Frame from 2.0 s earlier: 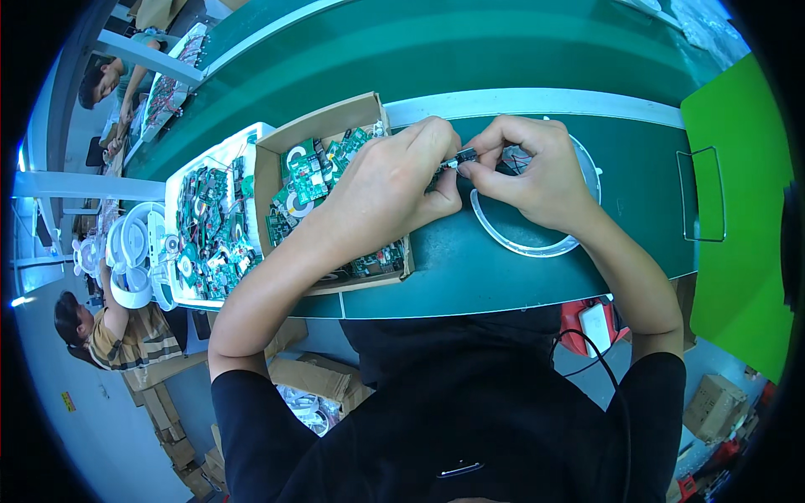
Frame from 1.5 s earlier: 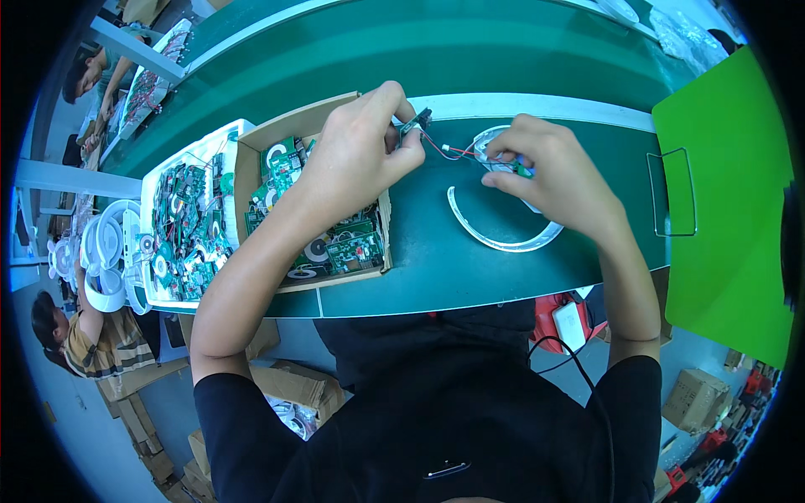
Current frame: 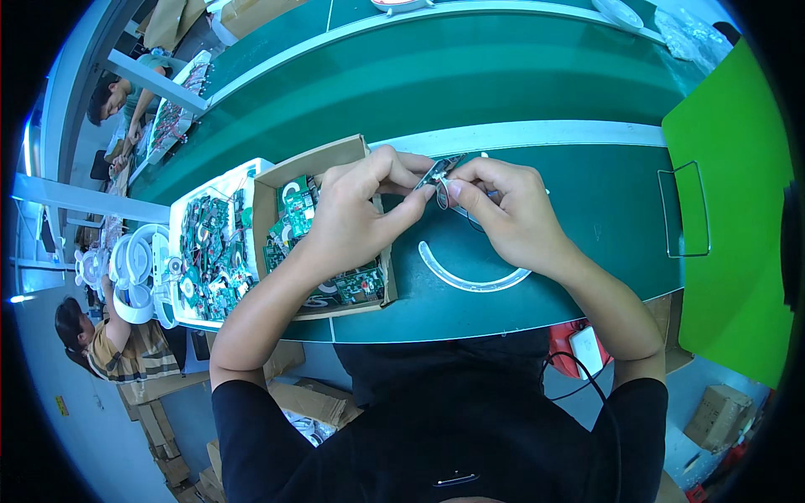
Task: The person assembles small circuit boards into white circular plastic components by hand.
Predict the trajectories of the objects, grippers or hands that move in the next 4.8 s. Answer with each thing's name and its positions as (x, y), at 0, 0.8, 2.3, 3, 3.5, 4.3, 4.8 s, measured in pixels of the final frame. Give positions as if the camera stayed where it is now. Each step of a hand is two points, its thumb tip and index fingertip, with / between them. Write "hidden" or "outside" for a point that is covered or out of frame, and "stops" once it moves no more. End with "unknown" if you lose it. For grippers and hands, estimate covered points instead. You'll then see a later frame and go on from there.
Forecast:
small green circuit board: (439, 171) (443, 181) (426, 180) (436, 174) (438, 185) (435, 185) (454, 190)
left hand: (424, 190)/(407, 186) (429, 208)/(419, 200) (424, 196)/(439, 158) (427, 180)/(420, 167) (427, 207)/(443, 170) (429, 199)/(435, 172) (443, 210)/(452, 180)
right hand: (453, 187)/(451, 190) (455, 190)/(458, 195) (471, 190)/(473, 183) (468, 190)/(466, 187) (469, 189)/(468, 186) (467, 192)/(468, 188) (468, 198)/(477, 196)

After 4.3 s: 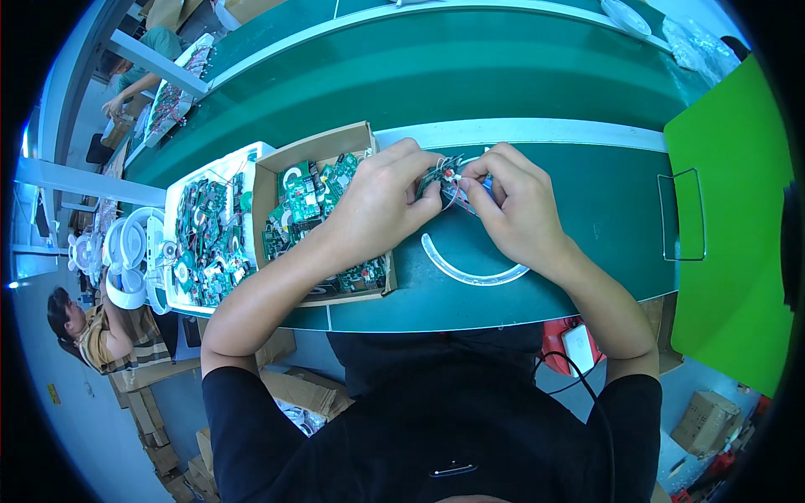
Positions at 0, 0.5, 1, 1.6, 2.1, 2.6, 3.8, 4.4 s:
white plastic ring housing: (482, 219) (482, 219) (482, 219) (482, 219) (482, 219) (482, 219) (495, 215) (522, 109)
small green circuit board: (440, 176) (458, 183) (455, 186) (423, 196) (405, 200) (424, 193) (434, 174) (511, 62)
left hand: (434, 189)/(441, 163) (447, 201)/(458, 172) (449, 206)/(459, 179) (455, 203)/(464, 181) (461, 200)/(455, 161) (457, 180)/(455, 166) (352, 101)/(348, 68) (353, 166)/(334, 171)
right hand: (472, 184)/(473, 180) (472, 191)/(481, 189) (472, 194)/(483, 193) (479, 190)/(490, 191) (491, 185)/(502, 190) (497, 183)/(503, 165) (527, 230)/(525, 126) (555, 119)/(585, 155)

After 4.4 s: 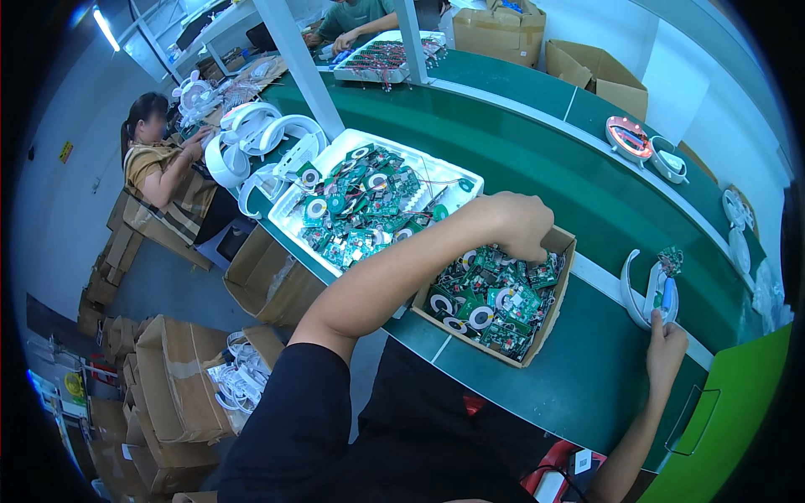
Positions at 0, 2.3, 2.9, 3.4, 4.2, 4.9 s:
white plastic ring housing: (650, 292) (749, 312) stops
small green circuit board: (670, 260) (733, 278) (733, 278) (733, 278) hidden hidden
left hand: (542, 257)/(520, 248) (585, 315)/(581, 288) (577, 314)/(572, 292) (577, 308)/(571, 291) (573, 308)/(567, 291) (570, 306)/(568, 289)
right hand: (662, 309)/(663, 345) (615, 317)/(616, 313) (619, 317)/(621, 317) (621, 319)/(623, 318) (615, 322)/(617, 318) (615, 322)/(618, 319)

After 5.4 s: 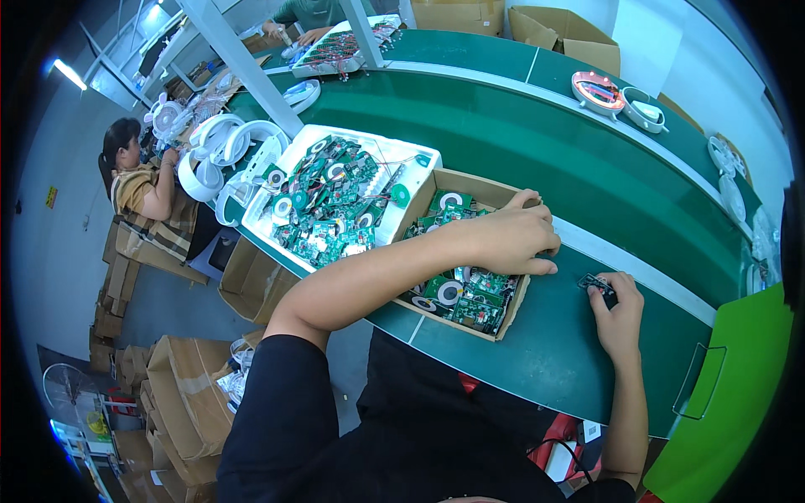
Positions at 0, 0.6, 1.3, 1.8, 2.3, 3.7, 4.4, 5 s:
small green circuit board: (596, 285) (611, 288) (615, 270) (685, 257) (632, 278) (596, 261) (598, 264) (596, 268)
white plastic ring housing: (299, 96) (299, 96) (342, 104) (635, 256) (629, 333) stops
left hand: (550, 272)/(543, 256) (477, 137)/(471, 101) (343, 95)/(343, 91) (574, 263)/(598, 262) (614, 284)/(616, 259) (583, 273)/(597, 254) (584, 279)/(601, 258) (581, 281)/(592, 264)
right hand: (596, 291)/(601, 282) (606, 292)/(612, 287) (611, 272)/(619, 268) (683, 259)/(687, 256) (630, 281)/(638, 267) (597, 281)/(604, 281) (597, 286)/(605, 286) (592, 292)/(599, 287)

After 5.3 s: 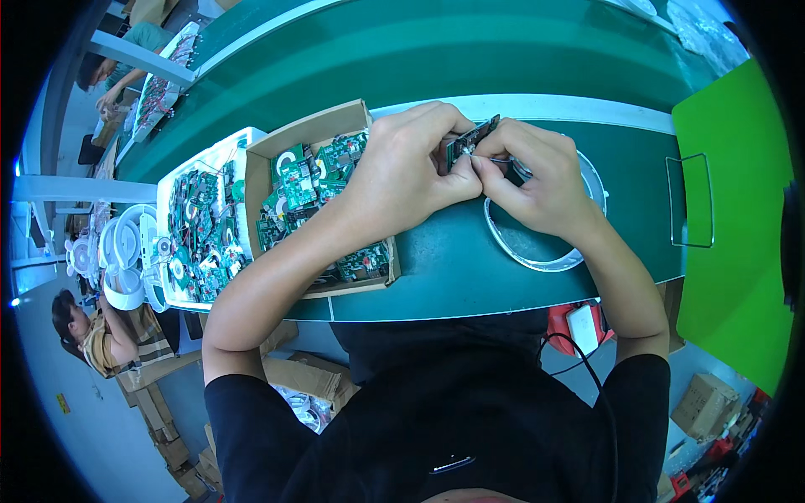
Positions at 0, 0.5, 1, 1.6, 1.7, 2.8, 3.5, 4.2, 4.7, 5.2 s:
small green circuit board: (470, 140) (492, 137) (457, 115) (549, 125) (559, 129) (580, 149) (582, 148) (578, 146) (557, 141) (526, 121)
left hand: (463, 161)/(465, 136) (460, 150)/(461, 120) (438, 133)/(436, 107) (457, 147)/(458, 120) (463, 152)/(465, 125) (471, 170)/(487, 139) (466, 144)/(465, 129) (474, 158)/(469, 136) (459, 139)/(448, 137) (455, 136)/(442, 132)
right hand: (481, 166)/(487, 158) (499, 144)/(504, 136) (496, 185)/(496, 166) (492, 152)/(499, 146) (487, 152)/(496, 145) (493, 152)/(494, 168) (517, 138)/(512, 137) (500, 152)/(501, 151) (490, 159)/(489, 153) (491, 150)/(490, 146)

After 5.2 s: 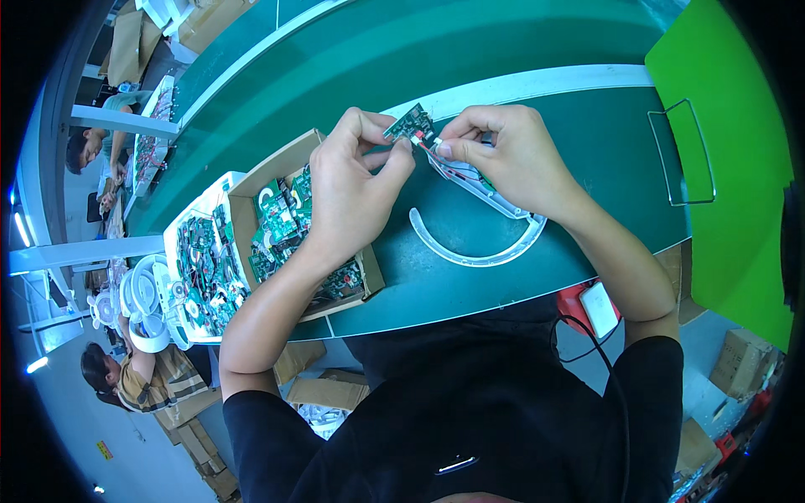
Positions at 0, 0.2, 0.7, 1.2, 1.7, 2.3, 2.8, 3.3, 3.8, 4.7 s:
small green circuit board: (410, 126) (416, 129) (421, 139) (438, 143) (441, 145) (398, 128) (442, 15) stops
white plastic ring housing: (478, 201) (478, 201) (478, 201) (478, 201) (478, 201) (463, 182) (386, 63) stops
small green circuit board: hidden hidden hidden hidden hidden hidden hidden hidden (301, 133) (313, 176)
left hand: (405, 143)/(390, 143) (414, 145)/(396, 146) (421, 156)/(402, 155) (425, 165)/(404, 164) (427, 163)/(406, 161) (377, 116)/(372, 96) (306, 121)/(306, 106) (322, 231)/(327, 192) (286, 142)/(278, 131) (320, 191)/(316, 165)
right hand: (445, 148)/(445, 144) (444, 149)/(447, 146) (444, 150)/(449, 147) (444, 151)/(446, 151) (443, 148)/(449, 148) (498, 122)/(499, 104) (507, 80)/(502, 74) (496, 98)/(496, 93) (501, 93)/(500, 92) (498, 94)/(499, 99)

